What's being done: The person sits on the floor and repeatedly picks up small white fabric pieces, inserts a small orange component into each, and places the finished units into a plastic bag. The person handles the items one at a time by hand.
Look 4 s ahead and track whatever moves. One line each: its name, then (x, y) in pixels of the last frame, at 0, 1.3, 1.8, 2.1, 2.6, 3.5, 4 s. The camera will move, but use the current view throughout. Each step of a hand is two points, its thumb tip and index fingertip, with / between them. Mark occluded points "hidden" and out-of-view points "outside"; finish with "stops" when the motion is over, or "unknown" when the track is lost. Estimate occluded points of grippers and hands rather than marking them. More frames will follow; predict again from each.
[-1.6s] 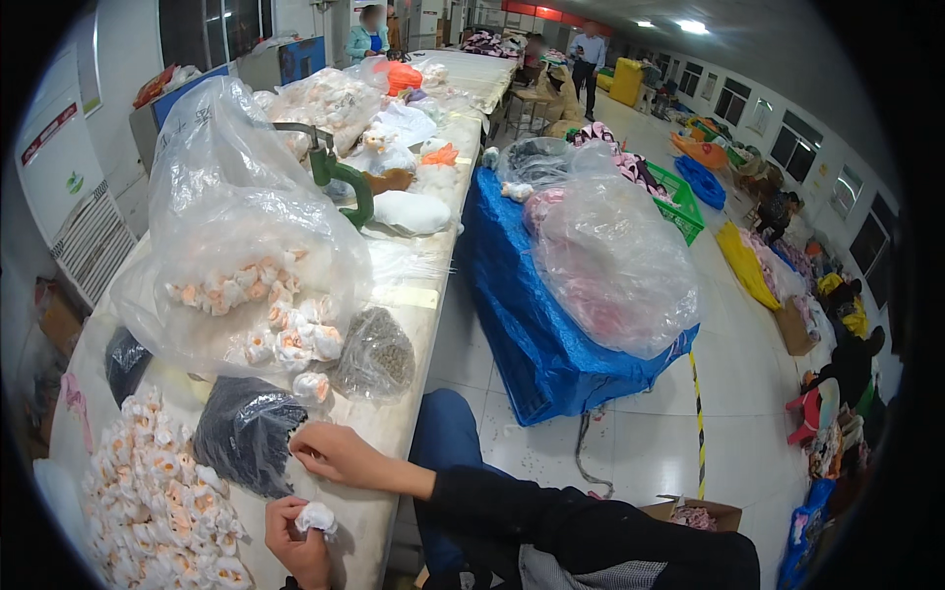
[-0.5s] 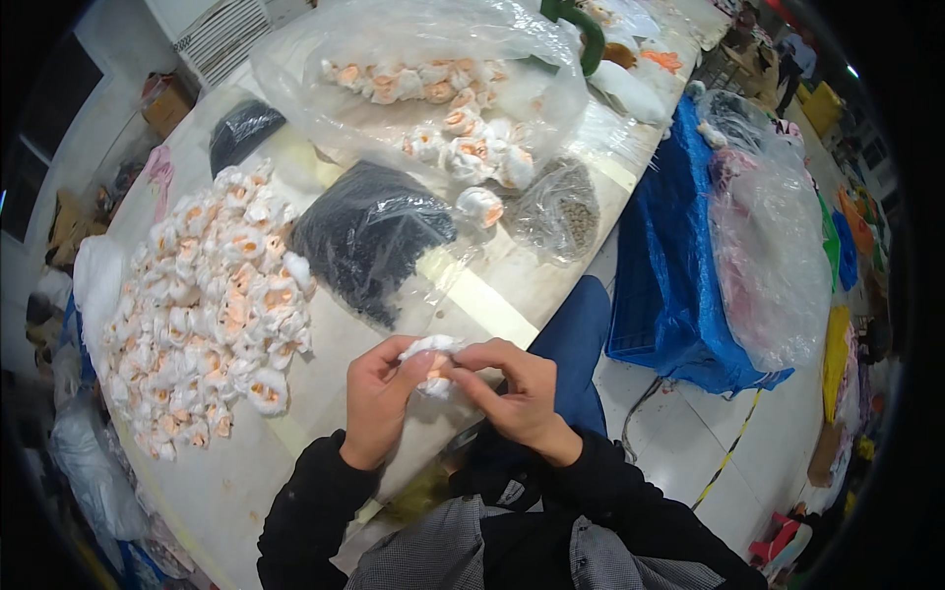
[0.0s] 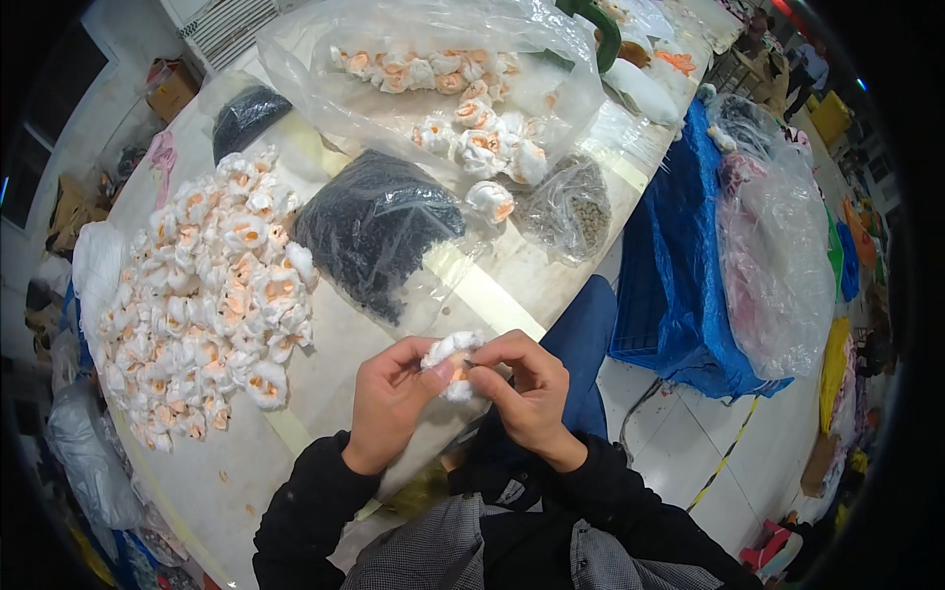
white and orange fabric piece: (453, 364) (475, 378) (482, 398) (477, 399) (430, 369) (377, 342) (383, 346)
left hand: (446, 366)/(454, 350) (451, 388)/(462, 360) (452, 408)/(472, 382) (450, 403)/(463, 383) (419, 371)/(424, 353) (370, 345)/(383, 315) (371, 349)/(384, 314)
right hand: (470, 374)/(474, 357) (473, 381)/(474, 338) (479, 396)/(482, 364) (472, 396)/(474, 373) (436, 373)/(429, 340) (410, 273)/(404, 254) (417, 266)/(414, 253)

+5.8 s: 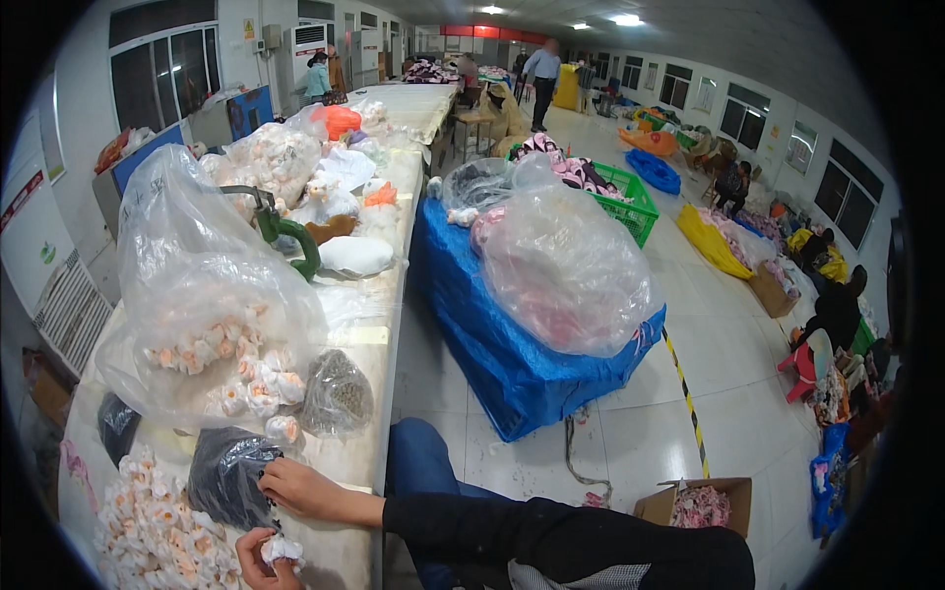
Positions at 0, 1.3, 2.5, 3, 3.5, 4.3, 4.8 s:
white and orange fabric piece: (282, 550) (284, 553) (316, 536) (322, 545) (326, 546) (348, 545) (340, 552)
left hand: (284, 561)/(270, 532) (284, 560)/(269, 532) (311, 547)/(314, 541) (313, 540)/(325, 538) (318, 541)/(328, 537) (340, 559)/(336, 541) (330, 553)/(328, 544)
right hand: (269, 496)/(265, 488) (270, 493)/(267, 487) (323, 531)/(318, 512) (340, 546)/(334, 538) (341, 552)/(334, 542) (359, 545)/(340, 529) (350, 550)/(334, 536)

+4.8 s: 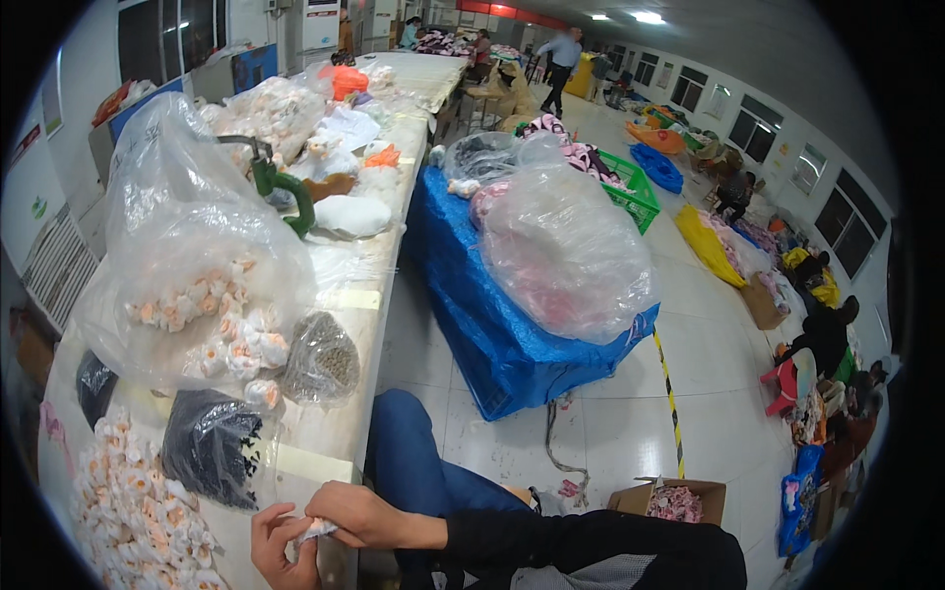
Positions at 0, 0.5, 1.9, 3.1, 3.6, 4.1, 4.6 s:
white and orange fabric piece: (261, 394) (261, 394) (266, 388) (264, 513) (274, 520) (270, 524) (284, 529)
left hand: (307, 530)/(305, 521) (306, 531)/(302, 518) (306, 519)/(293, 505) (261, 519)/(262, 509) (268, 519)/(265, 506) (264, 518)/(262, 508) (277, 523)/(273, 509)
right hand: (328, 527)/(312, 512) (325, 530)/(313, 511) (272, 391)/(282, 374) (260, 458)/(264, 449) (258, 471)/(254, 459) (253, 463)/(253, 453) (257, 455)/(255, 445)

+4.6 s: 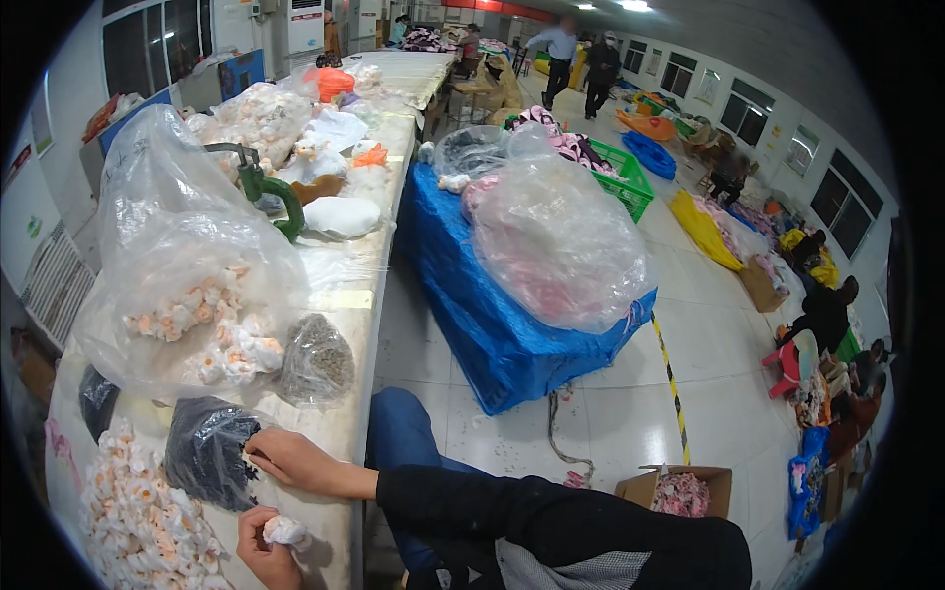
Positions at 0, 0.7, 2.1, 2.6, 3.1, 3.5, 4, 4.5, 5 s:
white and orange fabric piece: (286, 532) (302, 533) (310, 526) (309, 526) (310, 523) (311, 522) (320, 532) (321, 535) (311, 532)
left hand: (279, 528)/(275, 513) (301, 530)/(305, 521) (309, 529)/(306, 516) (300, 528)/(310, 521) (308, 528)/(308, 518) (307, 535)/(303, 524) (307, 539)/(306, 522) (312, 535)/(310, 524) (307, 534)/(301, 526)
right hand: (257, 461)/(254, 451) (320, 532)/(313, 520) (322, 527)/(319, 515) (323, 528)/(319, 516) (325, 529)/(321, 518) (319, 531)/(298, 494) (332, 527)/(319, 513) (327, 536)/(319, 517) (322, 533)/(314, 523)

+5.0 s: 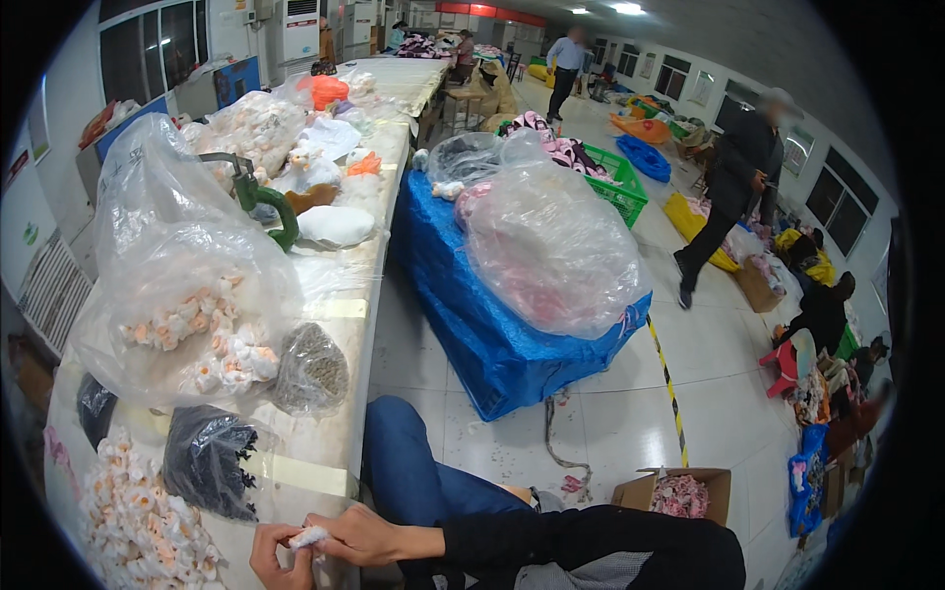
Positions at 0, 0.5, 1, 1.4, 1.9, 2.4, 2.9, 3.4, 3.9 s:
white and orange fabric piece: (307, 538) (269, 541) (277, 537) (273, 537) hidden hidden hidden hidden hidden
left hand: (303, 540)/(297, 532) (263, 541)/(257, 531) (275, 538)/(271, 522) (271, 536)/(267, 520) (276, 533)/(265, 519) (274, 534)/(260, 516) stops
right hand: (318, 539)/(310, 529) (304, 480)/(296, 472) (257, 482)/(258, 473) (255, 476)/(263, 469) (268, 484)/(273, 478) stops

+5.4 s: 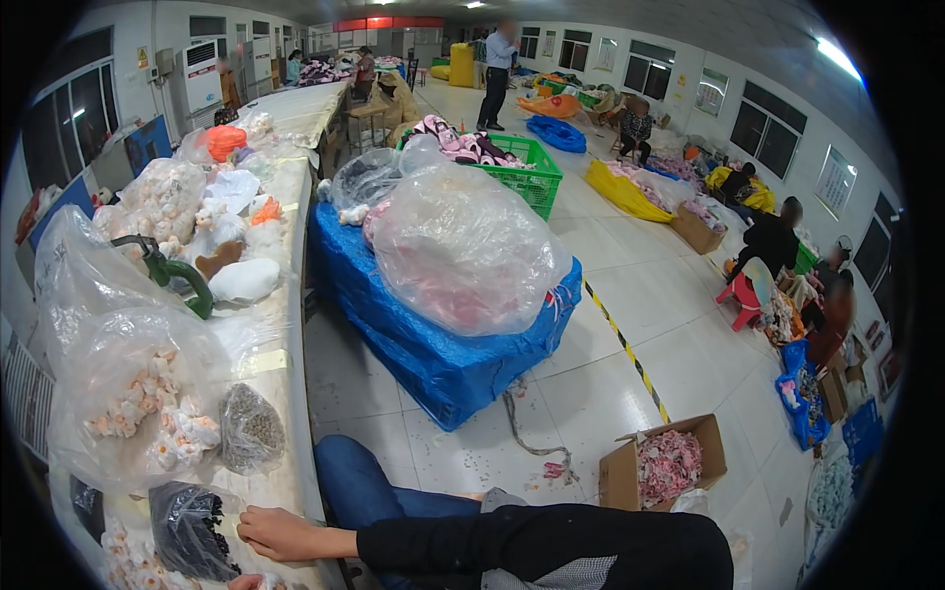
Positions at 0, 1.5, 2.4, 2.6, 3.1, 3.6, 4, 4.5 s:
white and orange fabric piece: (273, 583) (270, 584) (270, 585) (270, 584) (268, 587) (262, 566) (284, 552) (283, 556)
left hand: (266, 587)/(259, 577) (268, 585)/(258, 577) (269, 587)/(260, 577) (269, 586)/(260, 578) (271, 587)/(256, 578) (269, 564)/(259, 558) (271, 550)/(287, 548) (274, 554)/(282, 548)

